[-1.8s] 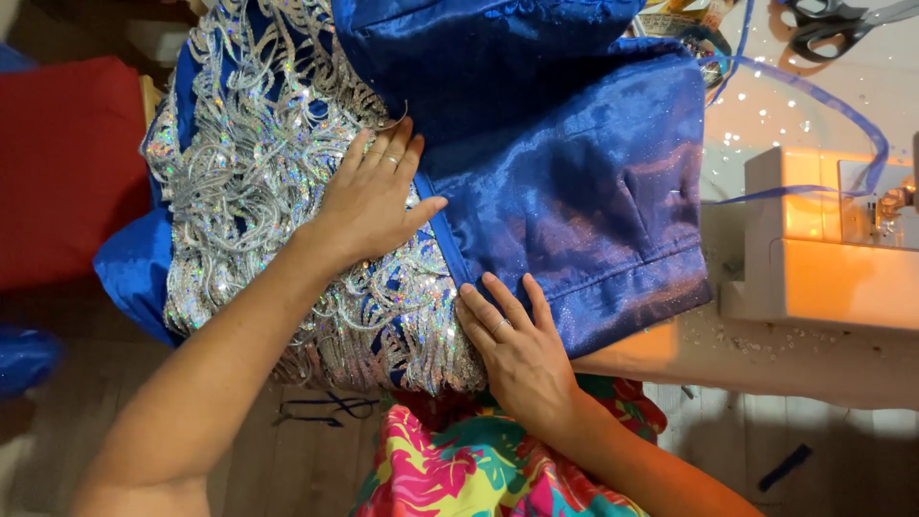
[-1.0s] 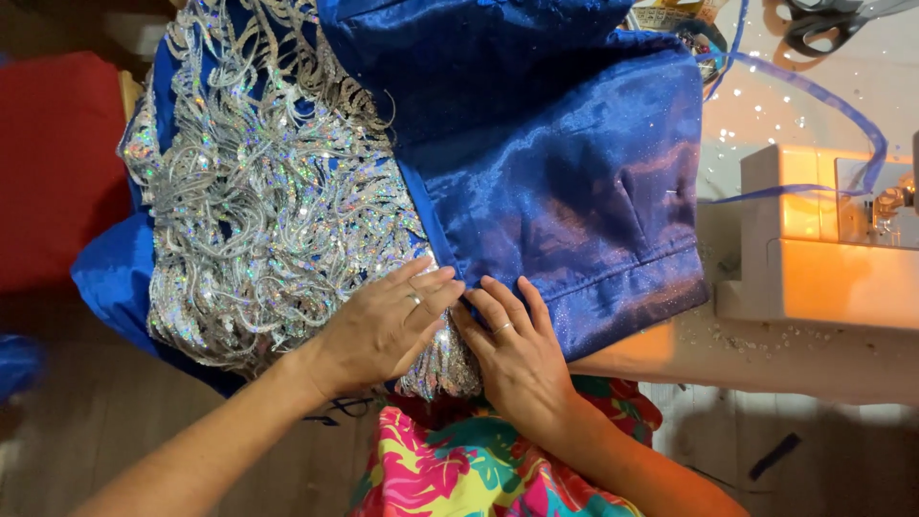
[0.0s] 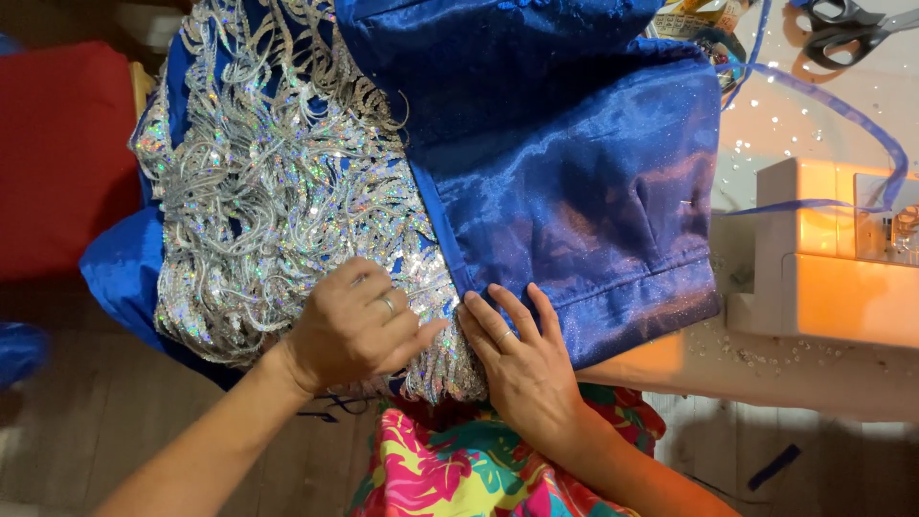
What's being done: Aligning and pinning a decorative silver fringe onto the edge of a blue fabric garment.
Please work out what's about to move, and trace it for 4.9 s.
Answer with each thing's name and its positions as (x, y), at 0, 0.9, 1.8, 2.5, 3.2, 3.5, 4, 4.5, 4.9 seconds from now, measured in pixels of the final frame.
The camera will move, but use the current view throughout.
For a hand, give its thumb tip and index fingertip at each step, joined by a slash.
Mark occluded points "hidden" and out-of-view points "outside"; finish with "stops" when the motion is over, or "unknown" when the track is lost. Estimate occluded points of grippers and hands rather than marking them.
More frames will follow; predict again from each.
blue satin garment with silver sequin fringe: (432, 181) (432, 181) (432, 181) (432, 181) (432, 181) (432, 181) (429, 202) stops
left hand: (451, 319)/(398, 331) (406, 302)/(403, 292) (477, 334)/(472, 302) (473, 375)/(468, 310) (474, 362)/(475, 316) (481, 338)/(471, 313) (478, 341)/(471, 319) (467, 330)/(470, 319) (461, 310)/(458, 336)
right hand: (489, 351)/(459, 310) (491, 350)/(459, 309) (489, 354)/(463, 320) (484, 351)/(463, 317) (485, 374)/(501, 355) (494, 369)/(504, 362) (504, 370)/(505, 375) (501, 363)/(504, 352) (510, 352)/(507, 346)

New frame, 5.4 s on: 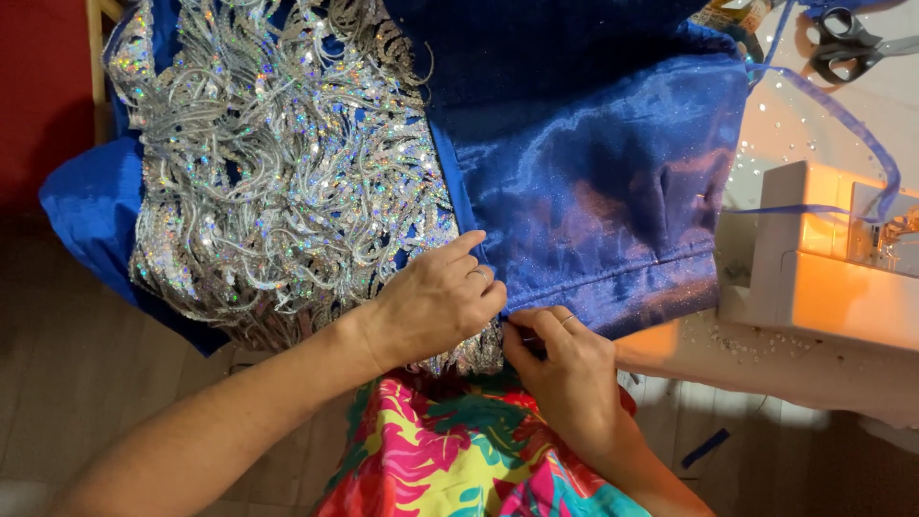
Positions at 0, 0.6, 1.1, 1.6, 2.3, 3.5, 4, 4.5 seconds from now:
blue satin garment with silver sequin fringe: (462, 161) (463, 158) (465, 160) (463, 160) (465, 157) (458, 143) stops
left hand: (488, 280)/(482, 303) (485, 280)/(482, 302) (487, 281)/(482, 304) (490, 283)/(483, 303) (491, 284)/(483, 299) (475, 345)/(484, 302) (479, 340)/(487, 297) (482, 340)/(488, 298)
right hand: (513, 322)/(515, 320) (517, 320)/(516, 320) (516, 322)/(515, 319) (517, 318)/(515, 323) (510, 318)/(510, 326) (506, 317)/(486, 290) (527, 289)/(521, 270) (748, 52)/(772, 39)

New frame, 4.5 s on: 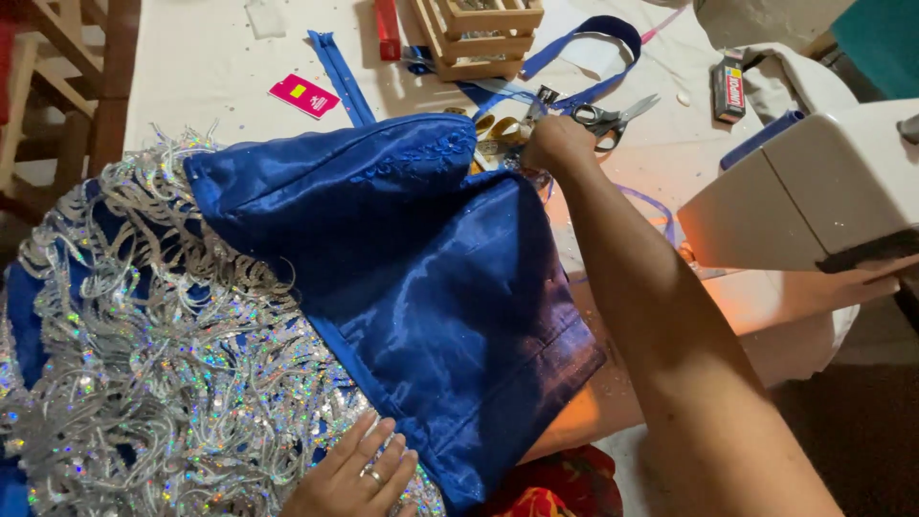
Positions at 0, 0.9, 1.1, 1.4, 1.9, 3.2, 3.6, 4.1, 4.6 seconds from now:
small sewing pin: hidden (542, 146) (515, 221) (456, 393) (403, 439) (392, 437) (392, 436) (391, 437) (388, 443)
left hand: (420, 502)/(414, 454) (412, 502)/(412, 457) (407, 505)/(408, 460) (407, 509)/(397, 460) (403, 510)/(393, 466) (404, 511)/(385, 477) stops
right hand: (532, 166)/(545, 150) (542, 133)/(544, 127) (548, 112)/(557, 125) (470, 373)/(465, 377) (415, 439)/(415, 437) (402, 433)/(401, 439) (401, 429)/(399, 435) (398, 432)/(396, 438) (397, 445)/(398, 453)

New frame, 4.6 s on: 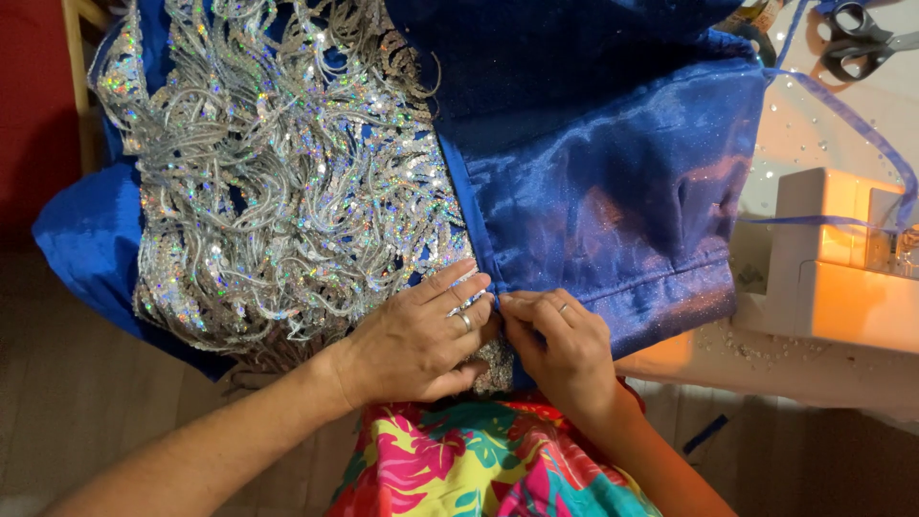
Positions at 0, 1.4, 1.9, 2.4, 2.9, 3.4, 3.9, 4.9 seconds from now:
blue satin garment with silver sequin fringe: (470, 174) (470, 174) (470, 174) (470, 174) (470, 174) (470, 174) (465, 139) (473, 164)
left hand: (491, 366)/(481, 327) (494, 366)/(486, 326) (497, 362)/(498, 317) (497, 367)/(498, 315) (497, 392)/(494, 322) (484, 368)/(473, 312) (163, 337)/(124, 319) (252, 327)/(265, 284)
right hand: (504, 303)/(505, 310) (493, 292)/(498, 294) (507, 313)/(513, 315) (505, 316)/(510, 313) (505, 318)/(497, 289) (514, 315)/(514, 308) (509, 318)/(496, 289) (512, 322)/(500, 295)

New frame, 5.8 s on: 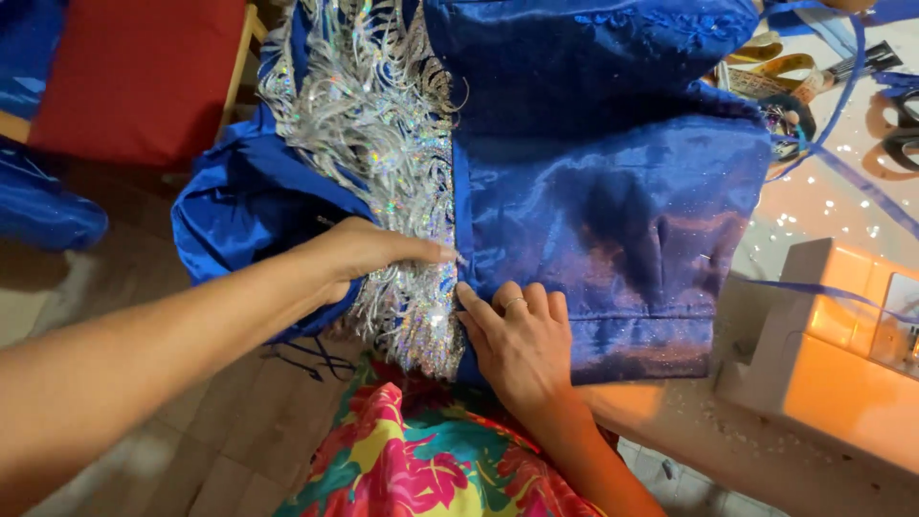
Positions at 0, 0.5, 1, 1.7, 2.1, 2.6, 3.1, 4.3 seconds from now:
left hand: (456, 253)/(400, 246) (463, 264)/(418, 247) (471, 285)/(427, 259) (479, 290)/(441, 266) (484, 294)/(441, 268) (482, 298)/(434, 270) stops
right hand: (461, 313)/(461, 287) (466, 314)/(466, 294) (469, 314)/(470, 294) (474, 322)/(468, 296) (474, 322)/(471, 304) (474, 327)/(493, 317) (466, 321)/(482, 323) (476, 319)/(481, 325)

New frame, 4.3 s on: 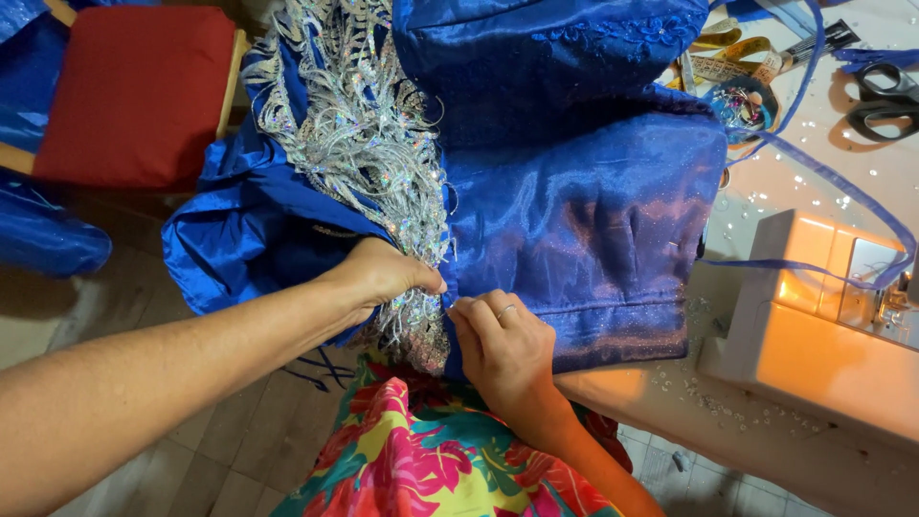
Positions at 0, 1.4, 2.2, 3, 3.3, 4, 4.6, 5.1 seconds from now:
left hand: (457, 293)/(420, 270) (458, 292)/(421, 270) (458, 290)/(417, 270) (460, 286)/(423, 269) (462, 269)/(421, 264) stops

